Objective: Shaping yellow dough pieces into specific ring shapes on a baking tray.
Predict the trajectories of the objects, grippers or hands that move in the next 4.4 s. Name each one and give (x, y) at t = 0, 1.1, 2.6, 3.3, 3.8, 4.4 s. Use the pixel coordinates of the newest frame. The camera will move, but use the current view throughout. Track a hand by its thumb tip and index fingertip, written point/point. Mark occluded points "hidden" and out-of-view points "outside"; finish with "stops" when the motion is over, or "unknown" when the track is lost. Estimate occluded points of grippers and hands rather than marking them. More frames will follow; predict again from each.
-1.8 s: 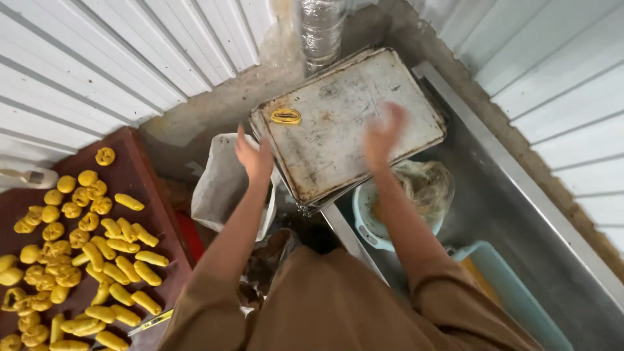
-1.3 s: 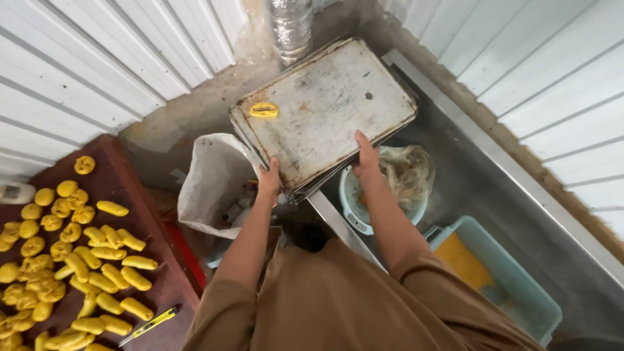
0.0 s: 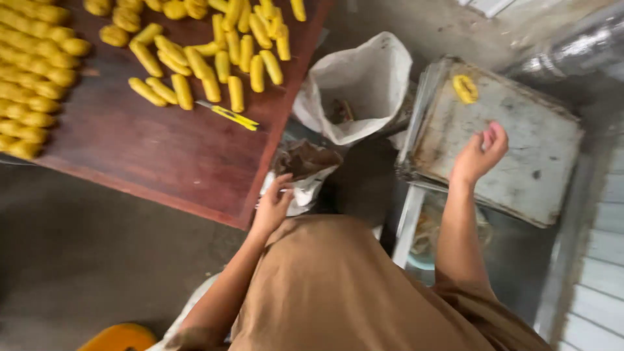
worn metal baking trays: (497, 141) (476, 142) (414, 151) (313, 165) (182, 193) (196, 179)
yellow utility knife: (230, 116) (230, 116) (224, 130) (105, 126) (32, 289) hidden
yellow dough piece: (465, 89) (465, 89) (379, 77) (250, 113) (101, 179) (119, 162)
left hand: (291, 193)/(289, 176) (375, 146)/(371, 136) (292, 122)/(287, 110) (112, 131)/(108, 123) (34, 296)/(24, 297) (215, 175)/(214, 171)
right hand: (479, 134)/(494, 125) (559, 214)/(569, 213) (490, 194)/(484, 188) (387, 176)/(379, 174) (245, 162)/(241, 164) (225, 180)/(220, 176)

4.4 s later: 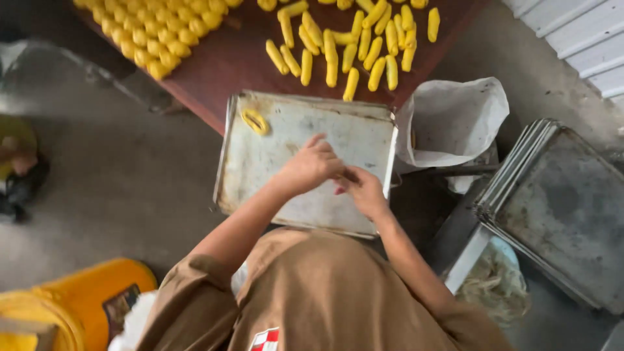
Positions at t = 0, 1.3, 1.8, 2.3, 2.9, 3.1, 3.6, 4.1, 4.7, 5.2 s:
yellow utility knife: hidden (355, 150) (344, 187) (337, 183) (354, 191) (361, 194) (376, 201) stops
yellow dough piece: (276, 57) (324, 147) (331, 161) (331, 164) (329, 166) (339, 165) (343, 151) (301, 125) (300, 112) (324, 126)
yellow dough piece: (351, 84) (351, 84) (351, 84) (351, 84) (351, 84) (351, 84) (351, 84) (351, 84) (351, 84) (342, 94)
left hand: (333, 174)/(335, 170) (318, 163)/(319, 152) (317, 149)/(315, 141) (320, 152)/(317, 149) (314, 149)/(312, 141) (333, 161)/(331, 140) (320, 142)/(319, 143) (296, 130)/(289, 120) (293, 123)/(290, 113) (315, 128)/(303, 103)
right hand: (337, 180)/(333, 169) (356, 163)/(361, 147) (340, 201)/(337, 172) (333, 196)/(330, 167) (343, 201)/(332, 177) (356, 215)/(347, 194) (330, 157)/(327, 148) (318, 147)/(318, 136) (312, 139)/(317, 129) (346, 113)/(349, 110)

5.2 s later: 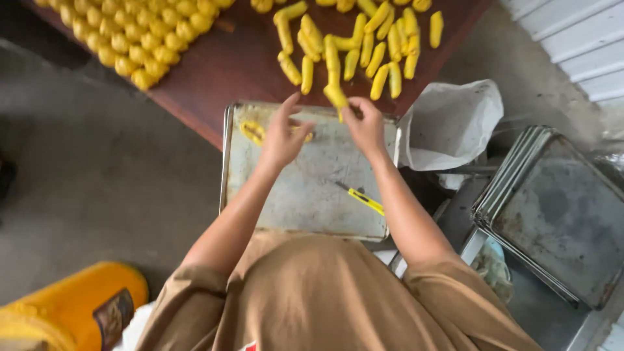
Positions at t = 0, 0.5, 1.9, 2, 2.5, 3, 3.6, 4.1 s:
yellow utility knife: (363, 199) (364, 191) hidden hidden hidden (357, 240) stops
yellow dough piece: (336, 98) (310, 147) (317, 156) (317, 156) (317, 160) (337, 159) (333, 138) (347, 137)
left hand: (312, 124)/(299, 98) (303, 167)/(313, 159) (314, 143)/(312, 139) (314, 142)/(312, 138) (320, 146)/(316, 134) (323, 142)/(323, 140) (323, 125)/(320, 116) (316, 125)/(312, 105)
right hand: (346, 107)/(350, 104) (362, 197)/(371, 190) (327, 189)/(323, 161) (326, 188)/(323, 161) (344, 210)/(336, 188) (335, 159)/(331, 145) (341, 139)/(341, 126) (338, 91)/(357, 78)

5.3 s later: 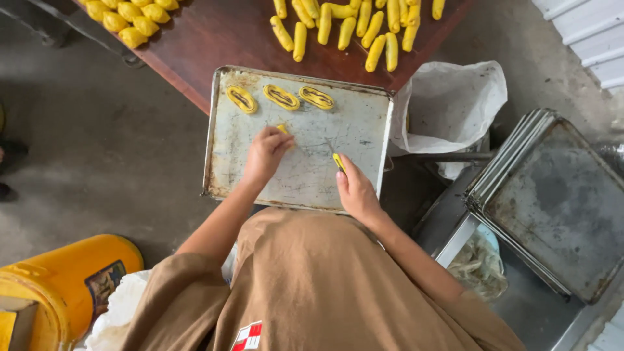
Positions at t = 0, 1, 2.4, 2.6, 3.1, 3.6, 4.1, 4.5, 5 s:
yellow utility knife: (337, 160) hidden hidden hidden hidden hidden hidden (370, 161) (370, 161)
yellow dough piece: (241, 98) (241, 98) (241, 98) (241, 98) (241, 98) (241, 98) (241, 98) (241, 98) (221, 105)
yellow dough piece: (283, 132) (298, 138) hidden hidden hidden (397, 151) (345, 151) (340, 129) (358, 127)
left hand: (291, 144)/(291, 137) (294, 128)/(293, 125) (371, 163)/(372, 157) (372, 143)/(374, 139) unknown
right hand: (339, 175)/(341, 156) (312, 175)/(305, 147) unknown

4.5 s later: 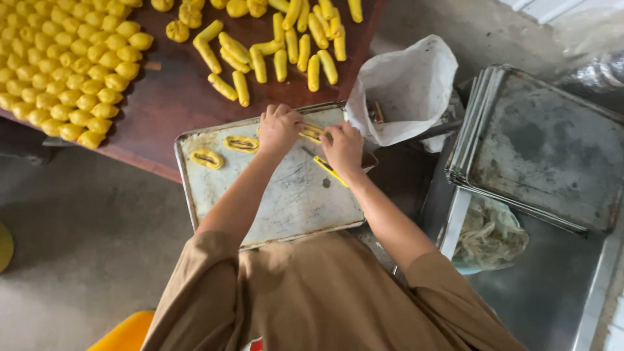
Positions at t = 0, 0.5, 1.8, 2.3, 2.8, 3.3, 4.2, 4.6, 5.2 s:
yellow utility knife: (328, 169) (328, 169) (328, 169) (328, 169) (328, 169) (328, 169) (342, 157) (356, 144) (363, 147)
yellow dough piece: (207, 159) (158, 122) (182, 56) stops
yellow dough piece: (242, 144) (242, 144) (143, 104) (215, 54) stops
yellow dough piece: (276, 119) (276, 119) (276, 119) (272, 122) (273, 75) stops
yellow dough piece: (311, 132) (331, 129) (331, 129) (331, 129) (331, 129) (331, 127) (310, 81) stops
yellow dough piece: (241, 88) (241, 88) (241, 88) (241, 88) (241, 88) (241, 88) (248, 121) (251, 133) (273, 132)
left hand: (301, 125)/(301, 121) (180, 119)/(175, 107) (201, 113)/(200, 111) (267, 115)/(264, 114) (293, 113)/(293, 100) (325, 112)/(325, 108) (263, 98)/(274, 86) (301, 157)/(293, 117) (278, 138)/(275, 127)
right hand: (323, 135)/(328, 131) (226, 140)/(231, 137) (230, 131)/(236, 129) (287, 130)/(295, 127) (345, 126)/(351, 117) (351, 127)/(354, 125) (344, 168)/(349, 162) (356, 158)/(362, 156) (356, 158)/(352, 149)

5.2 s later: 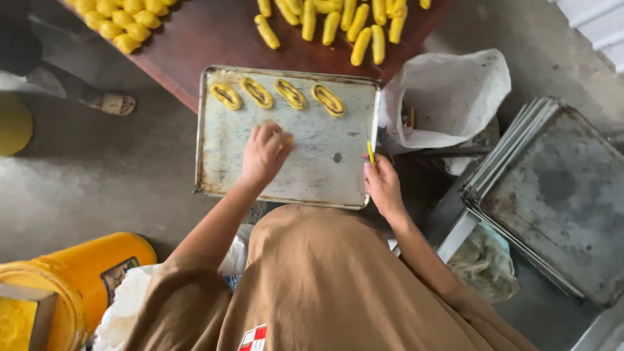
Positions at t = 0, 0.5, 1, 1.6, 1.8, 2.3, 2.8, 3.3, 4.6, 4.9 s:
yellow utility knife: (371, 152) (348, 157) hidden hidden hidden hidden (325, 163) (325, 163) (325, 163) (353, 155)
yellow dough piece: (287, 142) (300, 137) (303, 135) (304, 131) (305, 131) (303, 132) (310, 135) (355, 119) (401, 91) (401, 91)
yellow dough piece: (361, 46) (361, 46) (361, 46) (361, 46) (361, 46) (361, 46) (361, 46) (361, 46) (305, 133) (313, 123)
left hand: (290, 147)/(288, 136) (309, 159)/(309, 153) (300, 126)/(299, 120) (300, 123)/(299, 118) (300, 122)/(300, 117) (298, 123)/(298, 119) (307, 122)/(305, 123) (348, 112)/(342, 103) (310, 115)/(305, 107) (318, 126)/(321, 113)
right hand: (367, 166)/(362, 157) (347, 167)/(349, 143) (321, 170)/(316, 142) (315, 168)/(309, 142) (316, 166)/(309, 140) (329, 185)/(316, 159) (332, 152)/(335, 137) (368, 129)/(368, 119) (346, 137)/(342, 111) (368, 157)/(370, 148)

